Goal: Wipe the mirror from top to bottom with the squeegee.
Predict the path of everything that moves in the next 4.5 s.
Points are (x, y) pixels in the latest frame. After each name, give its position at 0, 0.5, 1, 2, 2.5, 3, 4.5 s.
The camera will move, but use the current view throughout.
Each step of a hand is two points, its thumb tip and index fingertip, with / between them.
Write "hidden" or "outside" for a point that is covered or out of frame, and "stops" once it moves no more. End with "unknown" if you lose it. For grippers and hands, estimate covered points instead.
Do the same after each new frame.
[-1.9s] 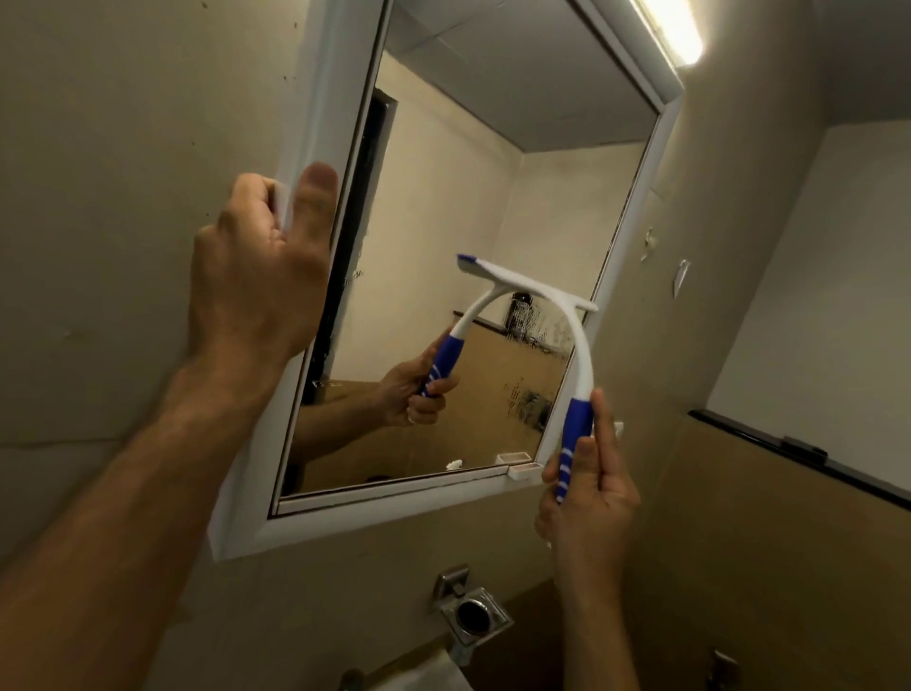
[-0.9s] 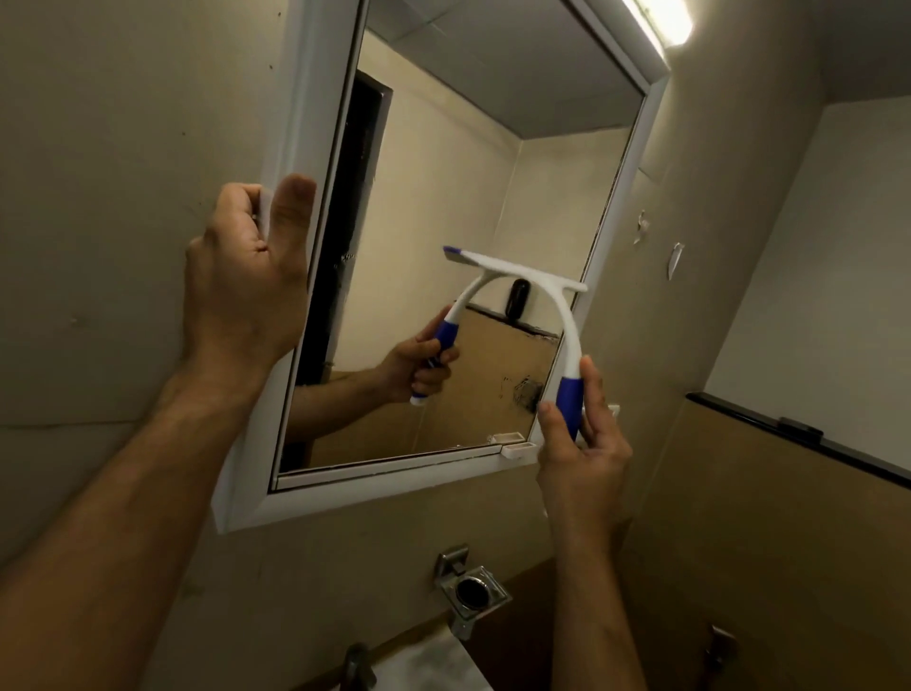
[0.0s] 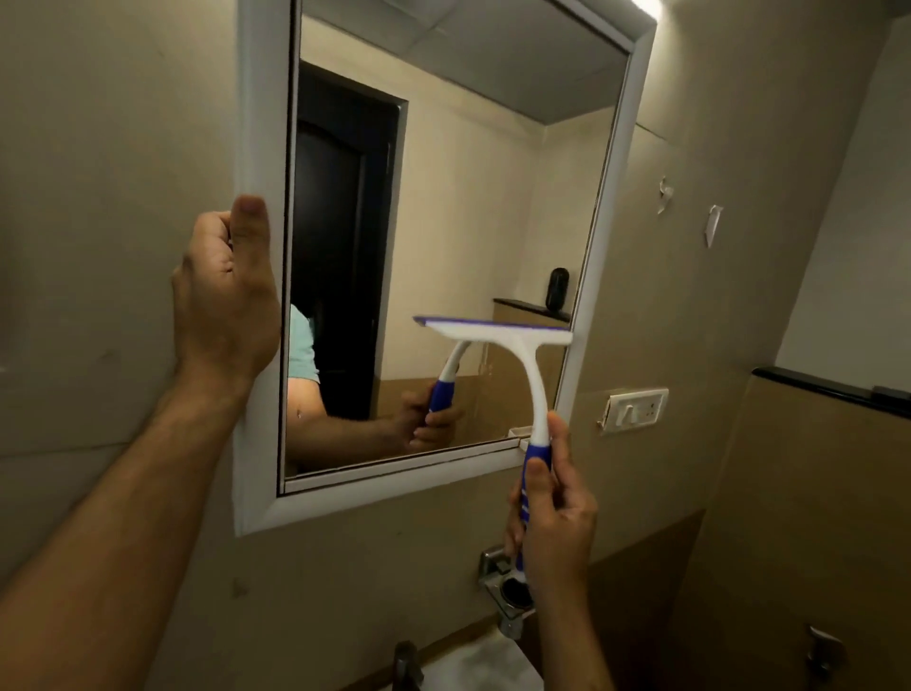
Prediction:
white and blue squeegee: (538, 403) (537, 399) (545, 391) (567, 383) (513, 366) (429, 425) (436, 437)
left hand: (241, 195)/(261, 245) (241, 194)/(268, 248) (244, 201)/(270, 252) (235, 199)/(269, 241) (217, 199)/(229, 205) (214, 204)/(217, 199) (217, 279)/(242, 289)
right hand: (531, 463)/(545, 417) (534, 453)/(546, 403) (547, 436)/(550, 394) (571, 431)/(569, 388) (513, 424)/(516, 372) (420, 494)/(440, 432) (433, 504)/(451, 441)

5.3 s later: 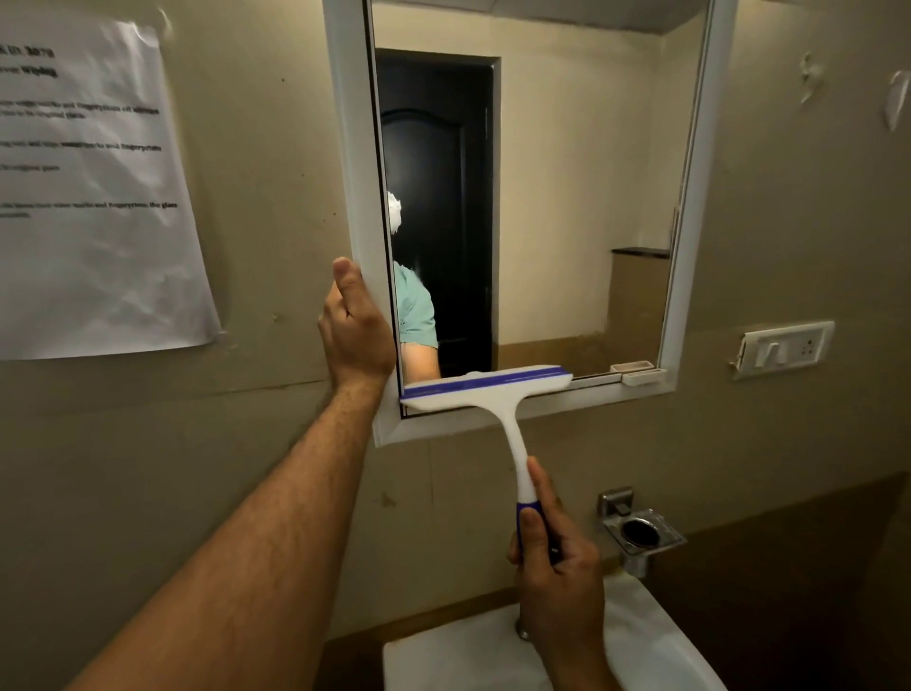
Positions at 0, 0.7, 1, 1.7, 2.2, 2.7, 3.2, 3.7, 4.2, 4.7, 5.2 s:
white and blue squeegee: (520, 459) (620, 402) (637, 408) (638, 394) (637, 388) (668, 44) outside outside outside (514, 26) (520, 206)
left hand: (335, 258)/(378, 278) (335, 262)/(352, 267) (338, 264)/(381, 272) (339, 266)/(387, 286) (340, 269)/(377, 288) (337, 259)/(360, 273) (309, 6)/(361, 55) (313, 21)/(341, 58) (312, 19)/(334, 42) (322, 72)/(368, 125) (340, 216)/(373, 248)
right hand: (519, 516)/(528, 464) (623, 449)/(629, 403) (643, 454)/(646, 412) (645, 438)/(650, 395) (645, 432)/(647, 389) (681, 73)/(692, 28) (686, 22)/outside (547, 15)/outside (502, 49)/outside (516, 90)/outside (526, 263)/(532, 191)

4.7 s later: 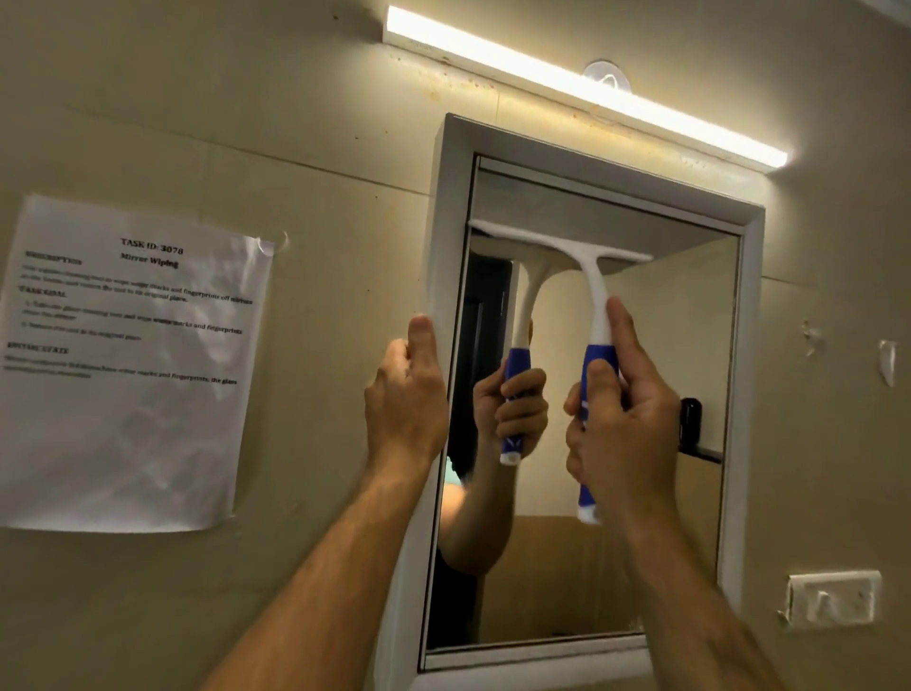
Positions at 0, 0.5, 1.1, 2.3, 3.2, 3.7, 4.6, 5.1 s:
white and blue squeegee: (599, 311) (592, 459) (577, 583) outside (721, 653) (740, 608) (731, 516) (727, 353)
left hand: (420, 313)/(443, 349) (403, 433)/(430, 468) (393, 499)/(417, 537) (390, 523)/(422, 551) (385, 526)/(417, 564) (403, 428)/(412, 424) (418, 307)/(434, 336) unknown
right hand: (595, 356)/(611, 293) (595, 517)/(608, 449) (572, 667)/(589, 590) outside outside/(734, 646) (753, 670)/(755, 600) (736, 571)/(745, 509) (737, 391)/(741, 343)

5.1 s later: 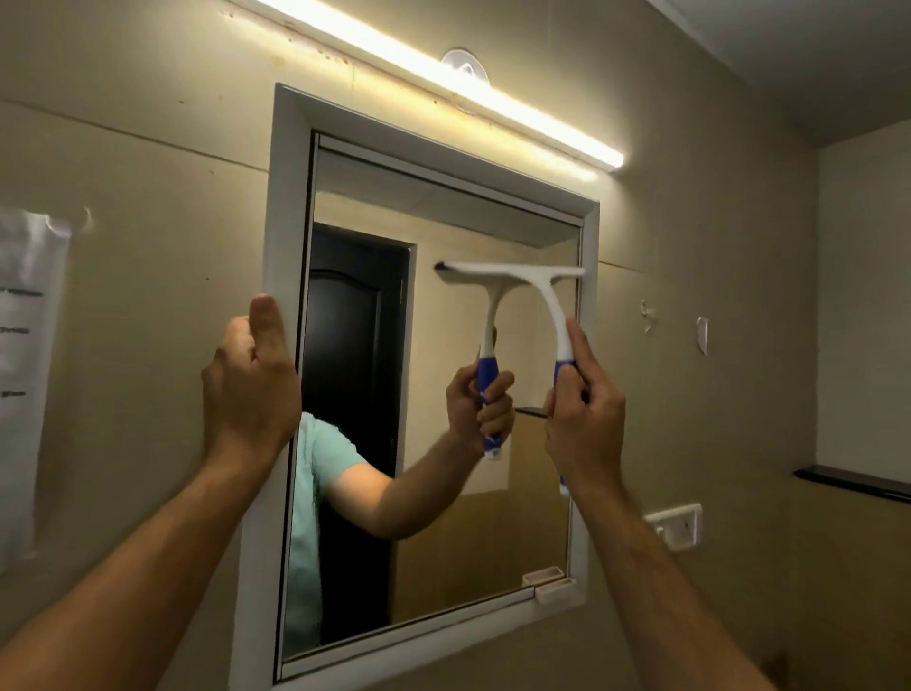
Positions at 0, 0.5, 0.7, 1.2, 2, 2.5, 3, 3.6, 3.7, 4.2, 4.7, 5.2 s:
white and blue squeegee: (561, 331) (567, 341) (564, 407) (563, 541) (511, 344) (441, 363) (433, 295) (430, 419) (434, 397) (430, 476) (425, 588) (439, 594)
right hand: (567, 364)/(574, 321) (574, 376)/(578, 333) (563, 443)/(575, 399) (566, 587)/(565, 532) (511, 375)/(523, 324) (439, 407)/(451, 348) (427, 329)/(446, 271) (418, 463)/(433, 399) (432, 443)/(445, 382) (419, 532)/(438, 463) (417, 661)/(433, 582) (430, 670)/(446, 591)

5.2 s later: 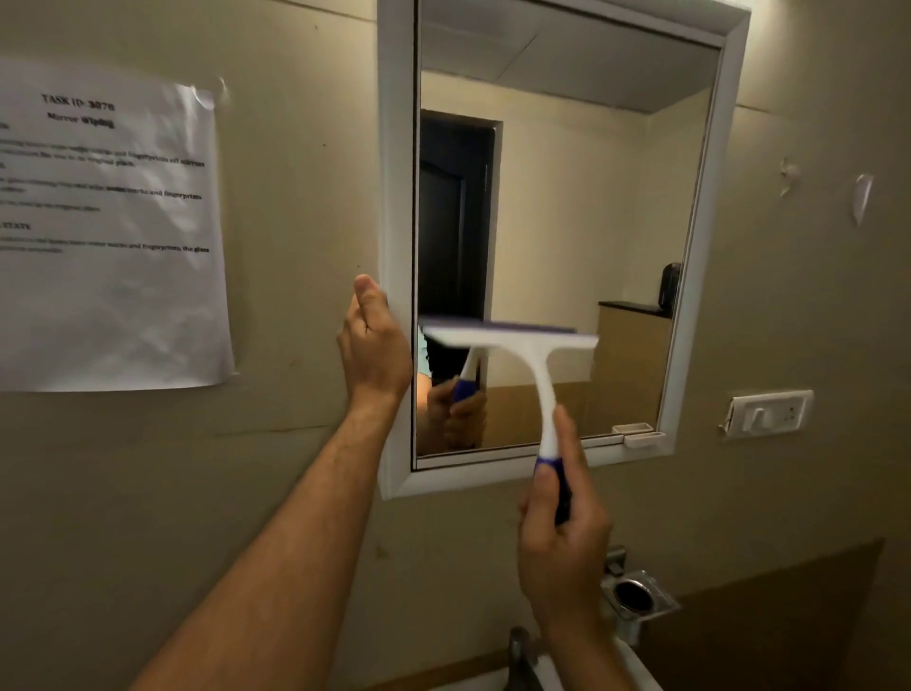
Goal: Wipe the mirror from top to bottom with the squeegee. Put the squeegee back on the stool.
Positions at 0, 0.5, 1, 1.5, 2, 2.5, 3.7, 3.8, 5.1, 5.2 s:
white and blue squeegee: (547, 413) (531, 450) (529, 475) (535, 472) (534, 481) (623, 412) (660, 430) (653, 466) outside outside
left hand: (362, 281)/(406, 281) (362, 282)/(407, 308) (370, 304)/(373, 295) (360, 370)/(382, 387) (361, 371)/(384, 389) (371, 285)/(386, 295) (368, 301)/(384, 306) (370, 300)/(387, 302) outside outside
right hand: (538, 467)/(553, 410) (526, 506)/(539, 447) (520, 535)/(537, 479) (527, 533)/(548, 474) (529, 540)/(548, 483) (622, 453)/(637, 403) (667, 474)/(672, 427) (661, 513)/(662, 466) outside outside

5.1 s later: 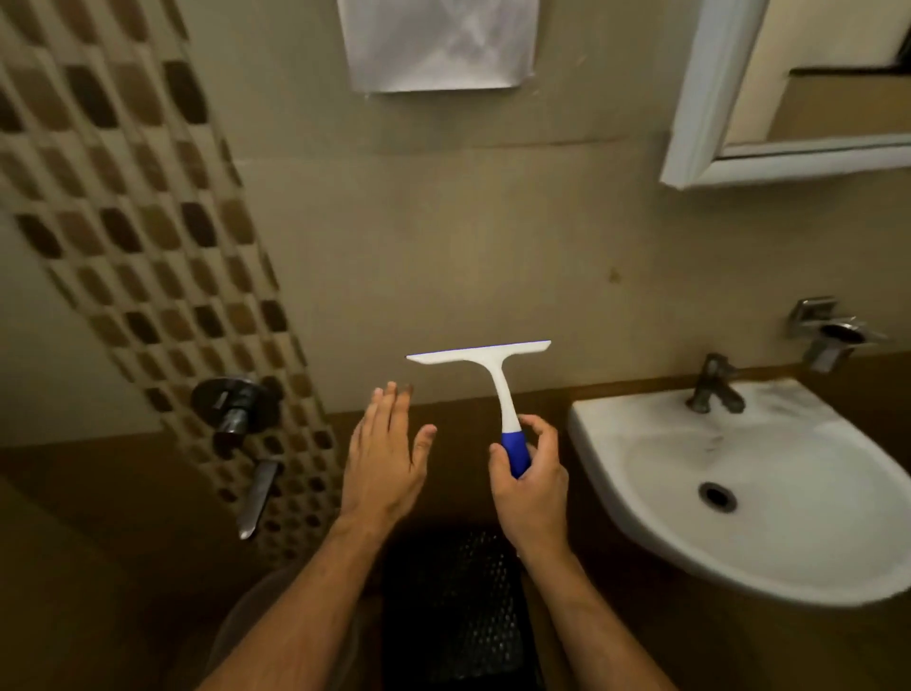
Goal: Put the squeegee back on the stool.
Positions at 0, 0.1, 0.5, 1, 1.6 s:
white and blue squeegee: (507, 407) (476, 427) (428, 500) (442, 554) (440, 579)
left hand: (429, 422)/(404, 383) (402, 448)/(381, 407) (350, 551)/(332, 519) (382, 570)/(364, 547) (386, 592)/(372, 574)
right hand: (491, 443)/(515, 416) (461, 461)/(481, 441) (424, 528)/(435, 520) (437, 575)/(449, 573) (433, 596)/(446, 595)

